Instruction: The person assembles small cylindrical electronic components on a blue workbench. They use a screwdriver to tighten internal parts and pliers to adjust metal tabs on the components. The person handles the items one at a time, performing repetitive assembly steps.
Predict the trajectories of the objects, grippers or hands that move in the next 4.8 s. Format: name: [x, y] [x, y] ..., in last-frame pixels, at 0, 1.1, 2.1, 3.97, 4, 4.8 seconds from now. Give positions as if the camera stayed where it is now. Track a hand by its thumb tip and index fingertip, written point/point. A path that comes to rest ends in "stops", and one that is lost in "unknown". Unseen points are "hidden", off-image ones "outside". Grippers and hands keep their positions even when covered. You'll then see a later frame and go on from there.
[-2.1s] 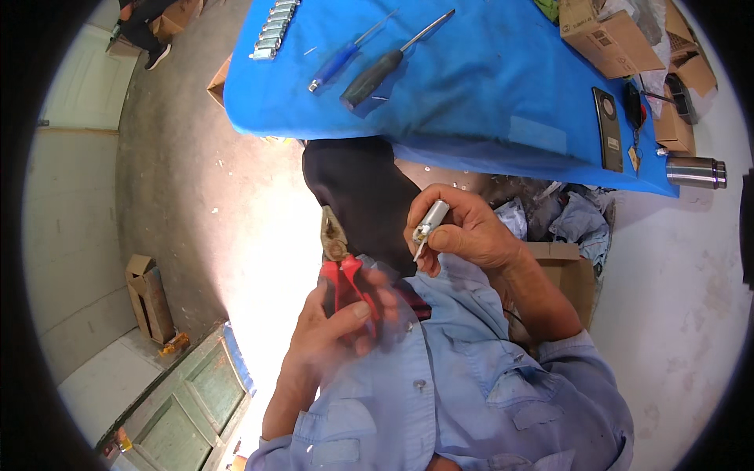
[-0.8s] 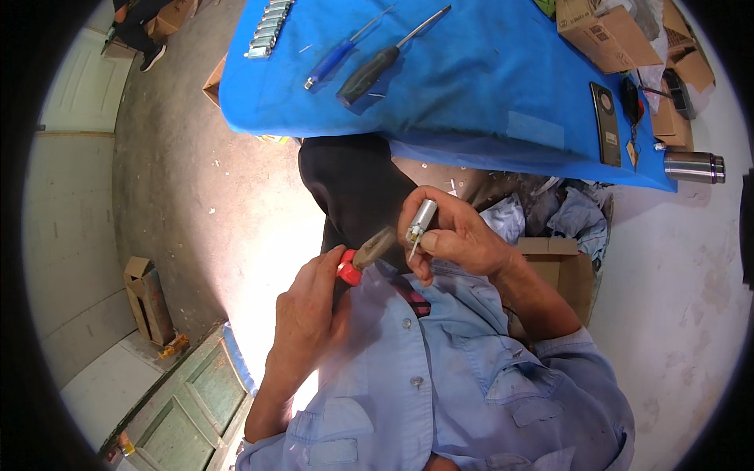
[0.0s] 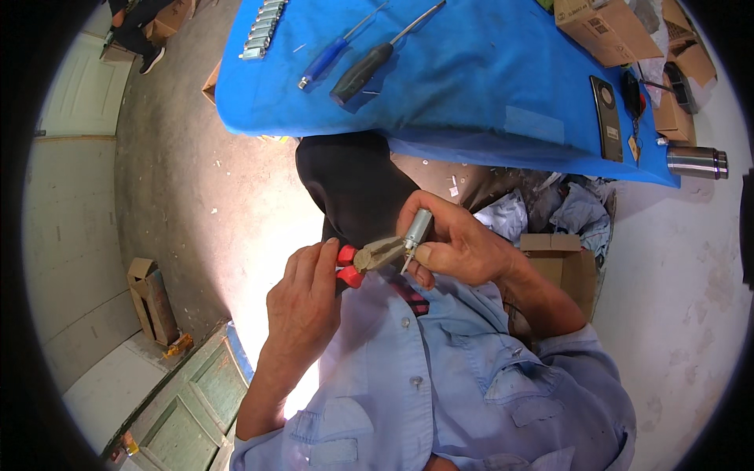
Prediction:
red-handled pliers: [358, 261] [348, 255] [346, 246] [359, 249] [358, 249] [349, 270]
small silver cylindrical component: [417, 231] [405, 221] [408, 213] [393, 203] [392, 203] [377, 222]
left hand: [328, 288]/[333, 239] [320, 268]/[321, 261] [320, 258]/[320, 229] [364, 278]/[355, 250] [364, 278]/[355, 249] [363, 287]/[362, 271]
right hand: [417, 253]/[406, 237] [402, 235]/[398, 228] [408, 209]/[398, 219] [388, 210]/[388, 195] [387, 210]/[387, 195] [375, 231]/[369, 212]

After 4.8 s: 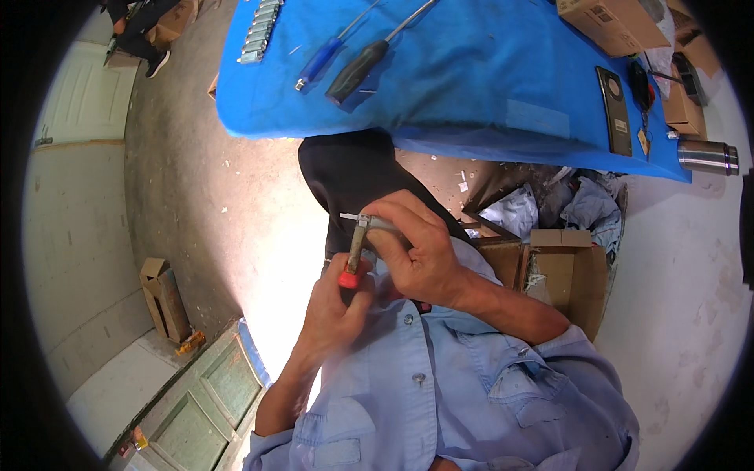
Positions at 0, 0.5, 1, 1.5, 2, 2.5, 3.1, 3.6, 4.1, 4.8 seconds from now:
red-handled pliers: [351, 270] [349, 274] [328, 244] [335, 216] [341, 159] [331, 127] [267, 91] [279, 68] stops
blue-handled screwdriver: [336, 42] [336, 42] [336, 42] [336, 42] [336, 42] [336, 42] [336, 42] [336, 41] [338, 34] [312, 48]
small silver cylindrical component: [376, 223] [409, 190] [407, 183] [412, 149] [385, 88] [366, 65] [378, 14] [384, 16] [385, 14] outside
left hand: [366, 286]/[364, 271] [365, 302]/[368, 280] [351, 261]/[345, 245] [350, 234]/[343, 213] [346, 175]/[335, 148] [344, 136]/[328, 121] [276, 108]/[252, 95] [322, 77]/[315, 58] [333, 68]/[331, 51] [303, 78]/[300, 68]
right hand: [374, 231]/[367, 213] [404, 201]/[402, 184] [401, 195]/[395, 177] [408, 157]/[396, 146] [380, 95]/[373, 87] [361, 77]/[357, 60] [374, 21]/[374, 8] [374, 24]/[379, 11] [382, 21]/[375, 11] outside

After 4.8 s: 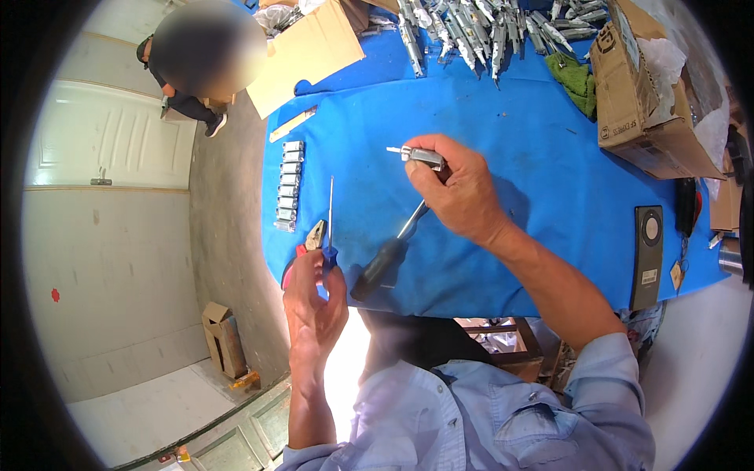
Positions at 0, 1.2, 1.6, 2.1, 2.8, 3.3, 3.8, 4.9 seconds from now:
blue-handled screwdriver: [330, 252] [329, 263] [322, 266] [298, 251] [305, 258] [315, 264] [333, 281] [345, 270]
small silver cylindrical component: [421, 155] [402, 181] [401, 183] [405, 187] [405, 195] [401, 193] [391, 193] [393, 194]
left hand: [330, 267]/[327, 255] [322, 278]/[324, 256] [315, 281]/[316, 257] [286, 281]/[280, 263] [290, 290]/[277, 274] [299, 293]/[292, 282] [317, 293]/[324, 276] [336, 285]/[334, 263]
right hand: [411, 164]/[408, 153] [400, 193]/[390, 179] [399, 194]/[391, 182] [396, 198]/[393, 183] [394, 199]/[398, 189] [391, 201]/[402, 186] [400, 201]/[399, 198] [394, 187]/[388, 179]

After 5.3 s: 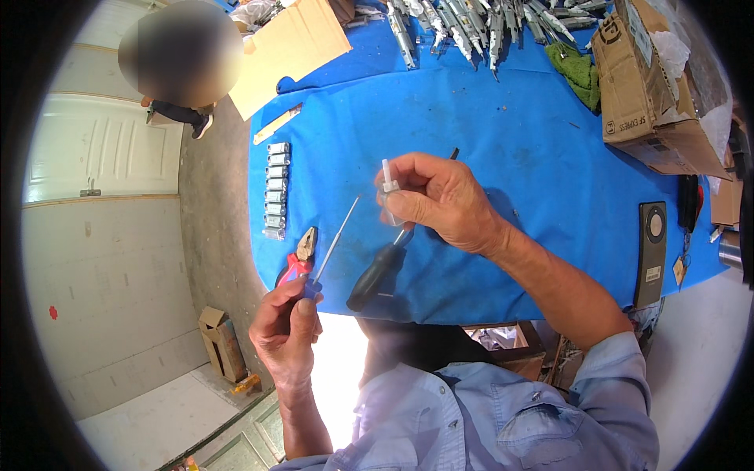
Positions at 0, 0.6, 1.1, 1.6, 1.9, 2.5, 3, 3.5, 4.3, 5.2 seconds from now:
blue-handled screwdriver: [312, 286] [326, 283] [333, 282] [355, 285] [353, 272] [323, 223] [385, 104] stops
small silver cylindrical component: [391, 195] [390, 196] [393, 187] [396, 185] [394, 187] [400, 178] [439, 155] [447, 151] [423, 141] [427, 137]
left hand: [304, 303]/[298, 281] [318, 296]/[311, 276] [326, 297]/[315, 276] [352, 296]/[345, 274] [352, 300]/[350, 280] [321, 229]/[316, 221] [486, 236]/[490, 199] [358, 91]/[370, 89] [387, 119]/[396, 123] [396, 130]/[400, 134]
right hand: [387, 199]/[377, 185] [388, 200]/[382, 185] [384, 201]/[383, 179] [391, 197]/[394, 178] [391, 201]/[394, 185] [390, 191]/[399, 171] [430, 146]/[432, 136] [447, 138]/[437, 127] [424, 155]/[421, 131] [450, 122]/[426, 140]

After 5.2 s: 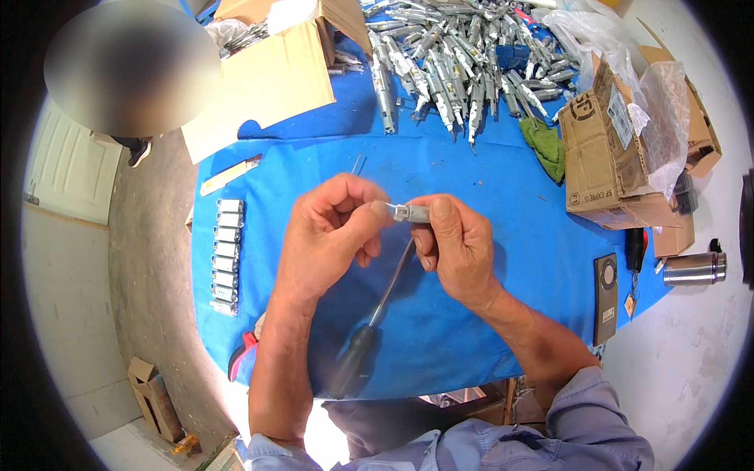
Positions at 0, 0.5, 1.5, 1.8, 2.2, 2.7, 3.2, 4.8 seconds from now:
small silver cylindrical component: [411, 213] [414, 214] [412, 215] [412, 218] [409, 215] [405, 216] [405, 225] [429, 221]
left hand: [380, 204]/[382, 208] [386, 205]/[390, 209] [384, 209]/[390, 212] [385, 211]/[391, 212] [382, 208]/[387, 211] [386, 205]/[384, 216] [381, 216]/[376, 232] [396, 222]/[387, 245]
right hand: [439, 200]/[406, 214] [444, 195]/[408, 219] [420, 216]/[403, 213] [418, 220]/[402, 218] [415, 221]/[403, 216] [417, 215]/[402, 220] [409, 222]/[399, 230] [416, 224]/[417, 224]

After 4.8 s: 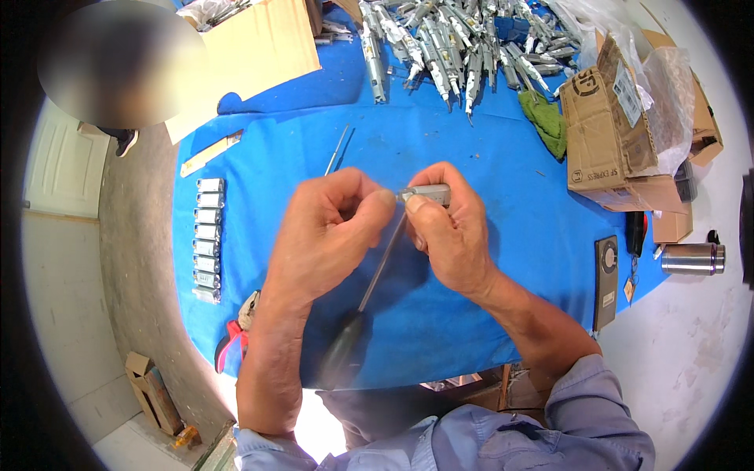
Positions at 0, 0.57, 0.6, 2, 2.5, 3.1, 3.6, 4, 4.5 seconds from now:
blue-handled screwdriver: [335, 154] [335, 154] [335, 154] [335, 154] [314, 211] [385, 165] [364, 170] [361, 168] [347, 172]
small silver cylindrical component: [424, 195] [423, 195] [420, 196] [430, 173] [440, 146] [482, 133] [470, 133] [468, 134] [453, 139]
left hand: [387, 196]/[378, 222] [390, 192]/[379, 216] [390, 192]/[380, 214] [339, 160]/[337, 167] [313, 227]/[291, 217] [360, 177]/[370, 147] [349, 183]/[353, 163] [346, 177]/[352, 161] [324, 187]/[328, 166]
right hand: [409, 199]/[410, 199] [409, 199]/[407, 192] [410, 198]/[405, 193] [418, 180]/[418, 162] [430, 150]/[428, 142] [471, 131]/[468, 123] [460, 133]/[458, 121] [456, 134]/[455, 123] [443, 142]/[444, 129]

